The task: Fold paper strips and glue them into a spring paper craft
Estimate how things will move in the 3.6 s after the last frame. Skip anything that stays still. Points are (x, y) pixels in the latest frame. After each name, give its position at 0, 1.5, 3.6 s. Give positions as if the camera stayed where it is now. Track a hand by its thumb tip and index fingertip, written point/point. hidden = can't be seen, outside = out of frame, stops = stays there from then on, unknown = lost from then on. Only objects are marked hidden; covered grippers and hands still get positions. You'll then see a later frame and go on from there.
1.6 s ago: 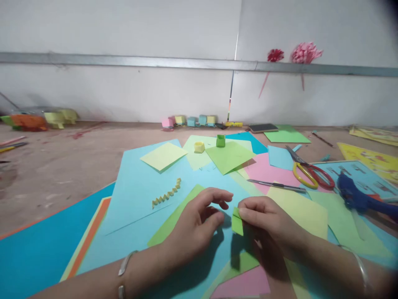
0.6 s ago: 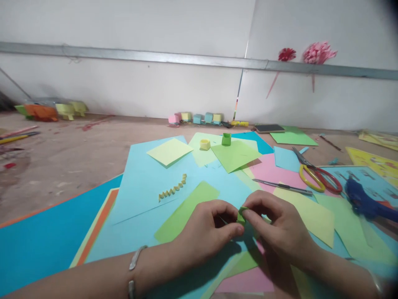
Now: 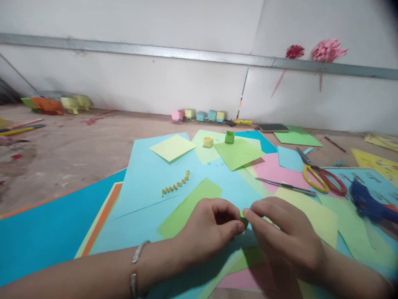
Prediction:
small folded green paper strip: (243, 218) (246, 233) (232, 187)
blue hot glue gun: (370, 204) (370, 204) (294, 222)
left hand: (243, 228)/(242, 229) (256, 225)/(243, 239) (229, 195)/(231, 199)
right hand: (253, 217)/(249, 225) (246, 219)/(267, 239) (280, 222)/(282, 224)

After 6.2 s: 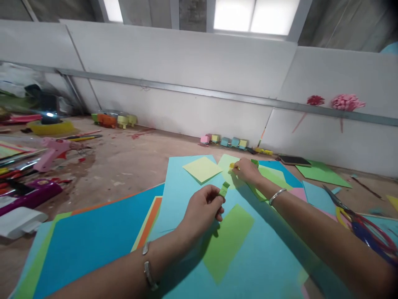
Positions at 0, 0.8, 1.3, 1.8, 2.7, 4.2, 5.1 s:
small folded green paper strip: (224, 190) (230, 195) (232, 200) (231, 200) (231, 220) (237, 212) (235, 215)
small yellow paper box: (233, 167) (243, 201) (237, 205) (236, 207) (236, 211) (244, 208) (241, 208)
left hand: (224, 200)/(223, 199) (224, 204)/(227, 205) (226, 209)/(229, 211) (227, 210)/(231, 213) (227, 229)/(228, 223) (233, 211)/(235, 225) (229, 206)/(230, 219)
right hand: (232, 161)/(234, 168) (249, 208)/(246, 208) (245, 215)/(240, 213) (242, 217)/(235, 211) (239, 222)/(232, 214) (248, 216)/(241, 211) (249, 214)/(245, 209)

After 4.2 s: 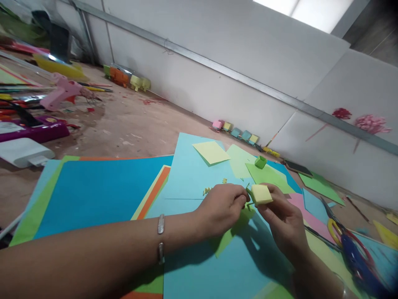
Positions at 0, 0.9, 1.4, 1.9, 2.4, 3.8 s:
small folded green paper strip: (249, 198) (245, 200) (244, 213) (244, 206) (240, 207) (237, 208)
small yellow paper box: (261, 195) (254, 195) (253, 205) (254, 207) (252, 208) (250, 211)
left hand: (244, 196)/(244, 209) (241, 192)/(240, 203) (239, 178)/(239, 189) (249, 214)/(246, 196) (238, 212)/(250, 195) (243, 215)/(247, 208)
right hand: (259, 204)/(255, 198) (260, 203)/(258, 197) (258, 215)/(258, 203) (268, 218)/(252, 186) (256, 217)/(247, 193) (253, 220)/(247, 193)

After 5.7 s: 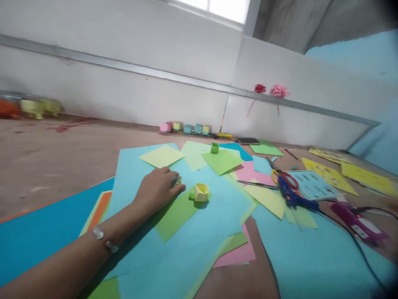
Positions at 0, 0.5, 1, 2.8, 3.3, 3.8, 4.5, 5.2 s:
yellow zigzag paper spring: (178, 180) (180, 178) (184, 181) (186, 178) (186, 193) (190, 195) (224, 175) (202, 185)
blue hot glue gun: (292, 195) (292, 195) hidden (317, 154) (312, 187) stops
left hand: (183, 183)/(178, 179) (186, 177)/(189, 178) (191, 181)/(188, 182) (192, 179)/(187, 180) (201, 185)/(189, 186) (196, 186)/(186, 185) (200, 211)/(202, 182) (193, 203)/(201, 183)

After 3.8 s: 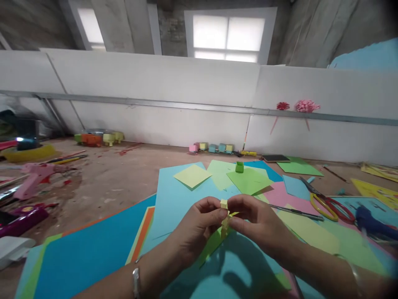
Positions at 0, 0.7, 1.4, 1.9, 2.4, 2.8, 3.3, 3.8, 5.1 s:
yellow zigzag paper spring: (225, 219) (257, 200) (234, 209) (233, 215) hidden hidden hidden hidden hidden
left hand: (231, 211)/(220, 209) (231, 236)/(231, 204) (225, 227)/(232, 206) (233, 230)/(234, 209) (233, 225)/(230, 207) (230, 224)/(232, 210) (226, 227)/(234, 213) (230, 234)/(234, 217) (238, 234)/(230, 200)
right hand: (229, 217)/(228, 208) (239, 199)/(238, 205) (244, 206)/(237, 214) (236, 209)/(233, 219) (230, 217)/(233, 219) (241, 217)/(236, 222) (241, 210)/(239, 221) (239, 210)/(233, 217) (242, 212)/(234, 220)

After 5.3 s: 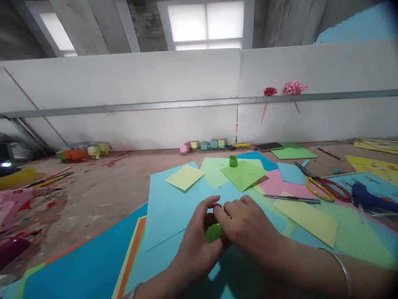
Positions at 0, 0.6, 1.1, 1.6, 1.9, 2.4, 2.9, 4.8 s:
small folded green paper strip: hidden (215, 224) (208, 210) (209, 210) (205, 206) (205, 211) (204, 212) hidden
small yellow paper box: hidden hidden (217, 214) (219, 212) (215, 207) (215, 210) (214, 213) (205, 219)
yellow zigzag paper spring: hidden hidden (235, 233) hidden hidden hidden hidden (216, 213)
left hand: (236, 238)/(219, 201) (232, 229)/(223, 207) (219, 209)/(208, 196) (219, 212)/(210, 196) (208, 207)/(203, 190) (204, 201)/(205, 189) (202, 199)/(203, 190) (222, 216)/(224, 209)
right hand: (230, 213)/(221, 216) (232, 236)/(208, 231) (231, 204)/(226, 215) (227, 213)/(222, 214) (230, 208)/(219, 209) (224, 210)/(218, 209) (222, 213)/(216, 209) (339, 173)/(323, 174)

